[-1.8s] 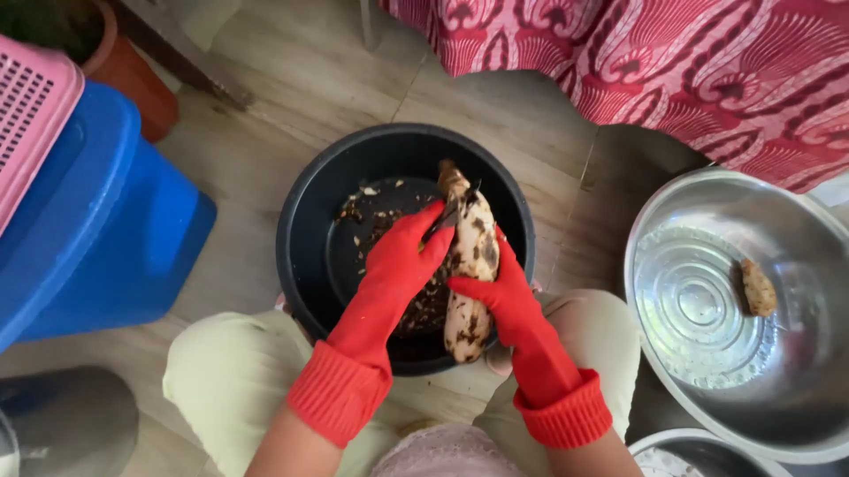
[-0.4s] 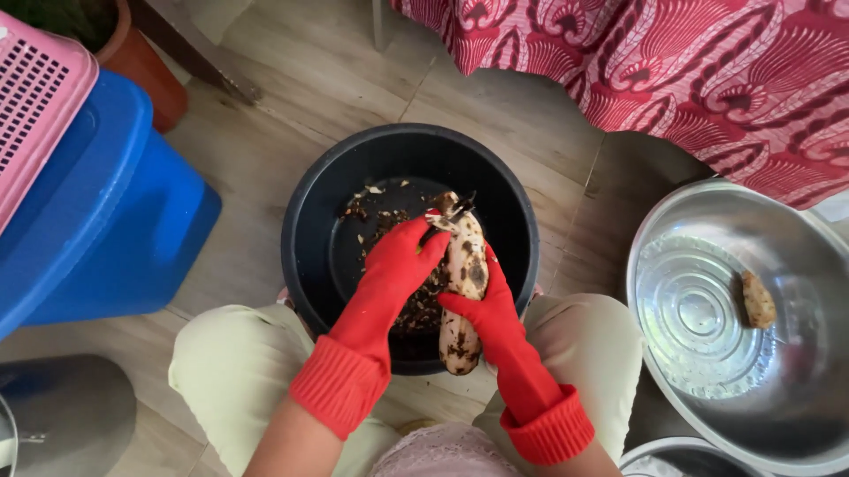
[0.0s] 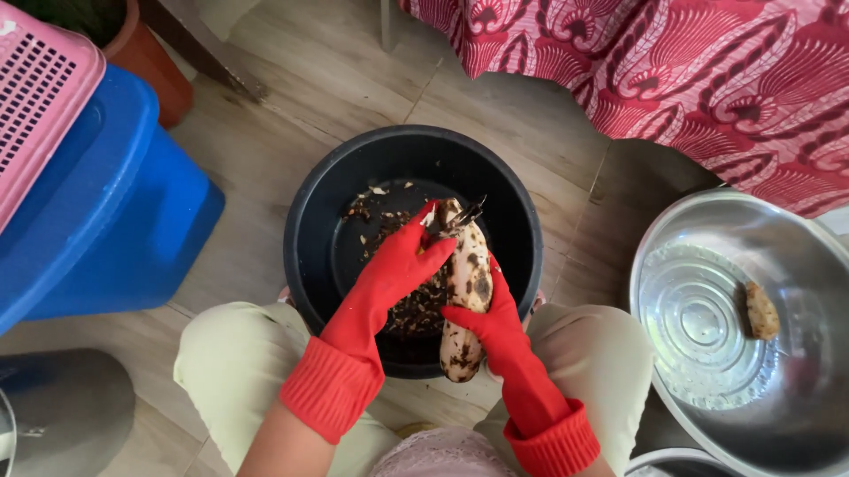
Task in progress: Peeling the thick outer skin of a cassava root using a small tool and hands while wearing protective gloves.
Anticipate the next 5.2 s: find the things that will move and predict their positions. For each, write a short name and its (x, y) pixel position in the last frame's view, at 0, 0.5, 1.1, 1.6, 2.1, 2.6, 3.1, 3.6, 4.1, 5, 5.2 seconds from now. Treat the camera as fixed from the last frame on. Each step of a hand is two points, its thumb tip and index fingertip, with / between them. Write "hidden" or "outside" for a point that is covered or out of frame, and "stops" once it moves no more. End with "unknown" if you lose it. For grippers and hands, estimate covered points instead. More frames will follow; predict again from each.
small yellow-handled knife: (443, 229) (429, 216) (424, 216) (445, 276) (447, 275) (450, 266) (447, 265) (449, 241) (448, 228) (440, 218) (439, 216)
left hand: (451, 245)/(437, 210) (440, 227)/(428, 214) (436, 224)/(431, 206) (453, 298)/(460, 263) (456, 295)/(461, 264) (453, 285)/(455, 253) (449, 283)/(452, 253) (461, 256)/(454, 228) (466, 240)/(444, 196) (458, 226)/(445, 198) (459, 232)/(444, 200)
right hand: (432, 314)/(479, 253) (427, 324)/(470, 258) (429, 328)/(468, 260) (465, 288)/(484, 248) (478, 277)/(489, 247) (468, 279)/(487, 248) (468, 276)/(489, 253) (468, 279)/(492, 253) (457, 294)/(483, 257) (473, 298)/(476, 264) (484, 285)/(467, 270)

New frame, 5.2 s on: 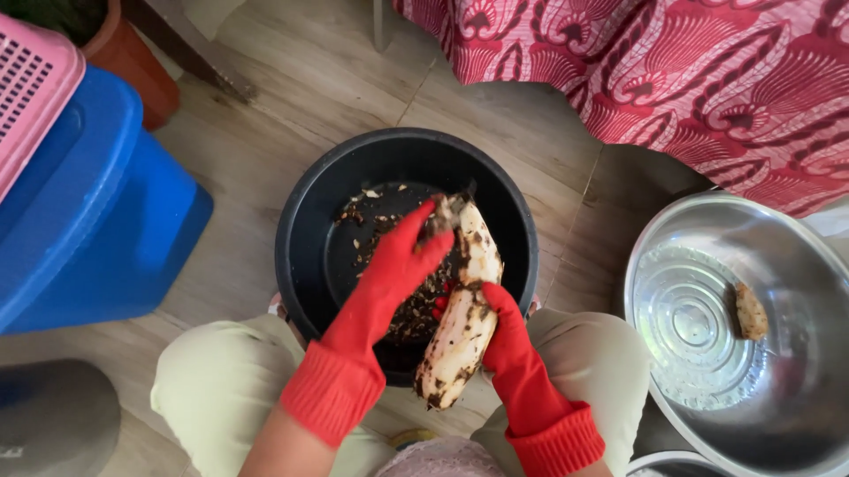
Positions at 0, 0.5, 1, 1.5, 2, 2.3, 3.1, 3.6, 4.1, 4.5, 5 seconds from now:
long partly peeled cassava root: (472, 299) (479, 306) (477, 306) (475, 305) (478, 310) (485, 313) (492, 303) (493, 299) (485, 312) (478, 314) (477, 312)
small yellow-handled knife: (436, 224) (437, 250) (445, 248) (446, 249) (436, 234) (447, 279) (449, 263) (450, 256) (432, 222) (439, 229) (430, 224)
left hand: (457, 242)/(441, 207) (445, 266)/(440, 238) (455, 263)/(448, 238) (461, 267)/(440, 221) (457, 242)/(444, 208) (464, 302)/(456, 250) (451, 281)/(459, 251) (451, 276)/(457, 243) (439, 237)/(437, 202) (449, 249)/(440, 211) (443, 234)/(446, 209)
right hand: (482, 292)/(464, 276) (511, 278)/(460, 290) (505, 277)/(459, 288) (501, 274)/(456, 289) (508, 279)/(459, 291) (519, 281)/(469, 300) (518, 277)/(472, 282) (521, 279)/(473, 282) (509, 285)/(467, 290) (506, 286)/(456, 305) (504, 287)/(459, 301)

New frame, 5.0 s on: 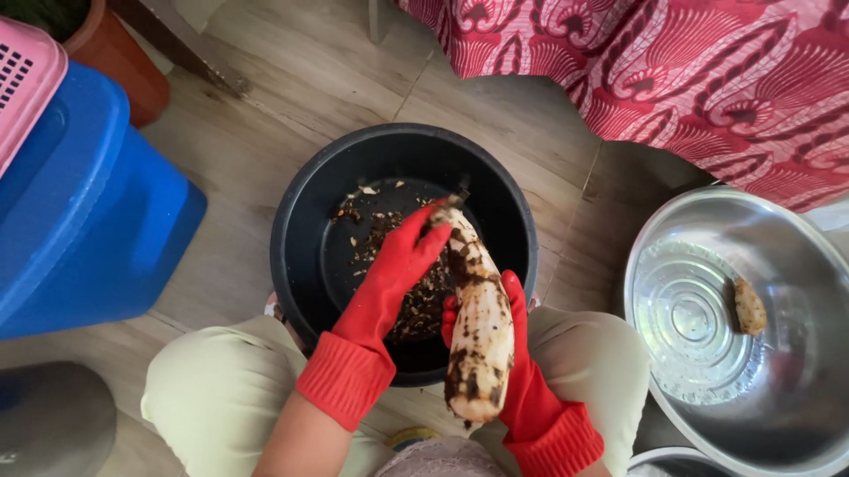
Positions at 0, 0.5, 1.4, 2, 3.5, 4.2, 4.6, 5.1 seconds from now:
long partly peeled cassava root: (482, 307) (468, 297) (498, 286) (494, 290) (496, 298) (490, 295) (483, 292) (480, 299)
small yellow-handled knife: (434, 217) (430, 200) (455, 270) (455, 263) (443, 275) (456, 294) (458, 256) (454, 258)
left hand: (447, 228)/(450, 202) (441, 210)/(431, 202) (460, 291)/(464, 253) (469, 282)/(470, 255) (446, 295)/(446, 268) (456, 317)/(457, 281) (466, 273)/(462, 236) (461, 275)/(458, 236)
right hand: (509, 281)/(463, 297) (503, 271)/(462, 285) (527, 252)/(479, 259) (530, 255)/(479, 272) (521, 261)/(468, 277) (525, 276)/(478, 260) (532, 293)/(498, 268) (492, 297)/(489, 261)

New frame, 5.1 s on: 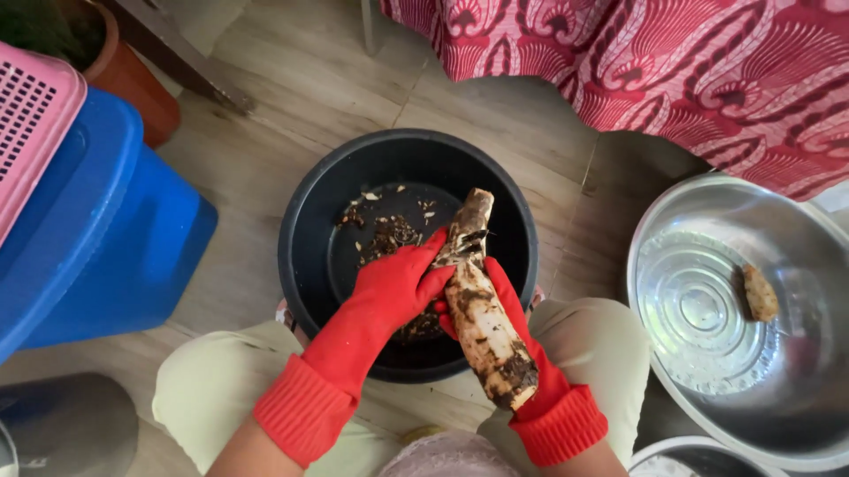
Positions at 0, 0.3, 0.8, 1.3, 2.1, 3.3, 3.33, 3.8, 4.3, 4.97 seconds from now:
long partly peeled cassava root: (474, 297) (475, 302) (468, 303) (465, 309) (461, 318) (460, 324) (457, 323) (457, 317) (447, 319) (475, 323)
small yellow-handled knife: (444, 257) (436, 259) (440, 233) (425, 262) (411, 260) (428, 243) (427, 243) (437, 231) (421, 203) (434, 247)
left hand: (451, 273)/(448, 237) (435, 271)/(443, 235) (451, 246)/(440, 230) (427, 272)/(429, 241) (406, 281)/(413, 245) (430, 260)/(421, 222) (430, 259)/(423, 219) (445, 247)/(434, 208) (427, 218)/(420, 201) (442, 263)/(436, 231)
right hand: (484, 294)/(481, 260) (498, 264)/(451, 288) (471, 314)/(472, 266) (462, 328)/(469, 272) (464, 331)/(466, 279) (466, 317)/(456, 290) (462, 325)/(455, 289) (456, 328)/(456, 280) (453, 295)/(428, 300) (493, 329)/(461, 283)

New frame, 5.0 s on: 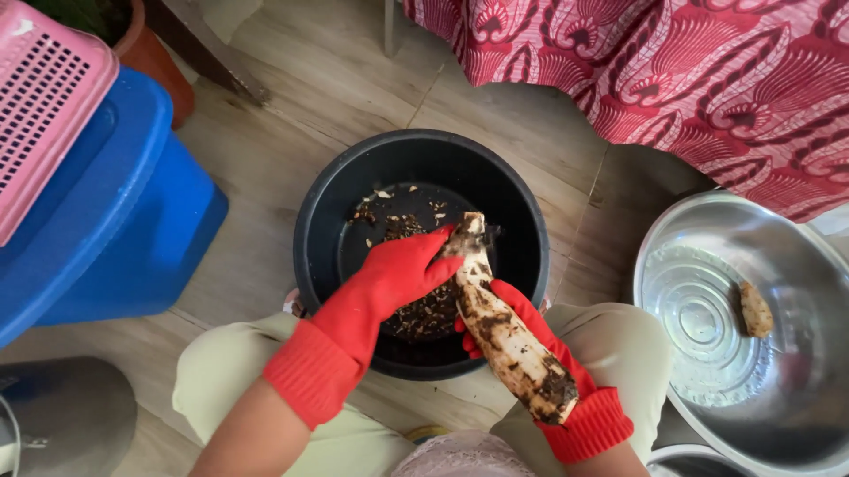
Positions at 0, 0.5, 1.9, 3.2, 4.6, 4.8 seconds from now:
long partly peeled cassava root: (492, 321) (503, 314) (482, 316) (491, 337) (512, 323) (519, 319)
small yellow-handled knife: (451, 245) (450, 251) (455, 199) (450, 217) (445, 223) (452, 250)
left hand: (460, 262)/(453, 230) (455, 270)/(458, 241) (456, 210)/(463, 218) (451, 235)/(458, 219) (457, 235)/(462, 209) (456, 268)/(463, 216)
right hand: (510, 327)/(478, 281) (540, 333)/(514, 276) (500, 322)/(490, 281) (502, 301)/(439, 299) (527, 310)/(500, 297) (522, 318)/(487, 305)

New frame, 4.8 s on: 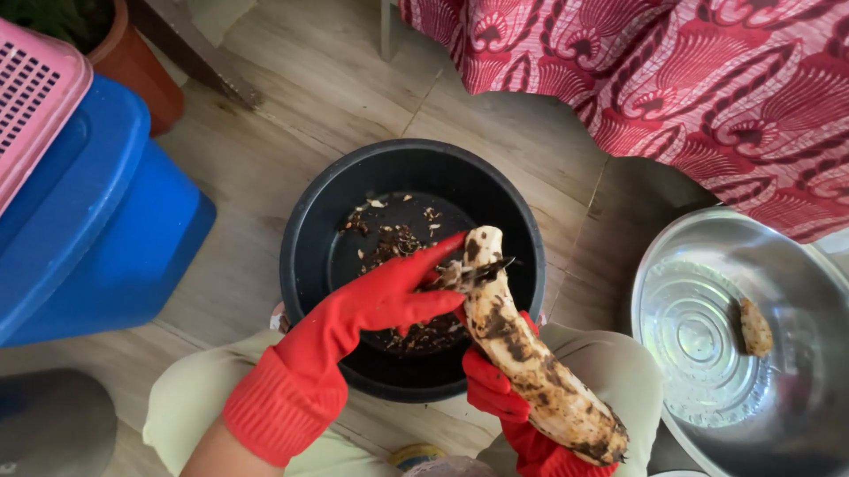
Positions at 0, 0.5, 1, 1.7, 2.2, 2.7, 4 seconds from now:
long partly peeled cassava root: (520, 355) (526, 351) (518, 356) (537, 249) (531, 246) (537, 263) (537, 260)
small yellow-handled knife: (451, 277) (459, 266) (449, 232) (486, 227) (481, 233) (479, 243) (485, 230)
left hand: (455, 299)/(464, 241) (467, 283)/(469, 264) (460, 245)/(455, 227) (504, 252)/(498, 186) (477, 255)/(490, 189) (495, 266)/(493, 203) (492, 252)/(488, 227)
right hand: (523, 353)/(487, 339) (492, 295)/(385, 279) (524, 285)/(459, 287) (575, 209)/(512, 195) (530, 245)/(515, 189) (525, 223)/(496, 201) (536, 229)/(510, 209)

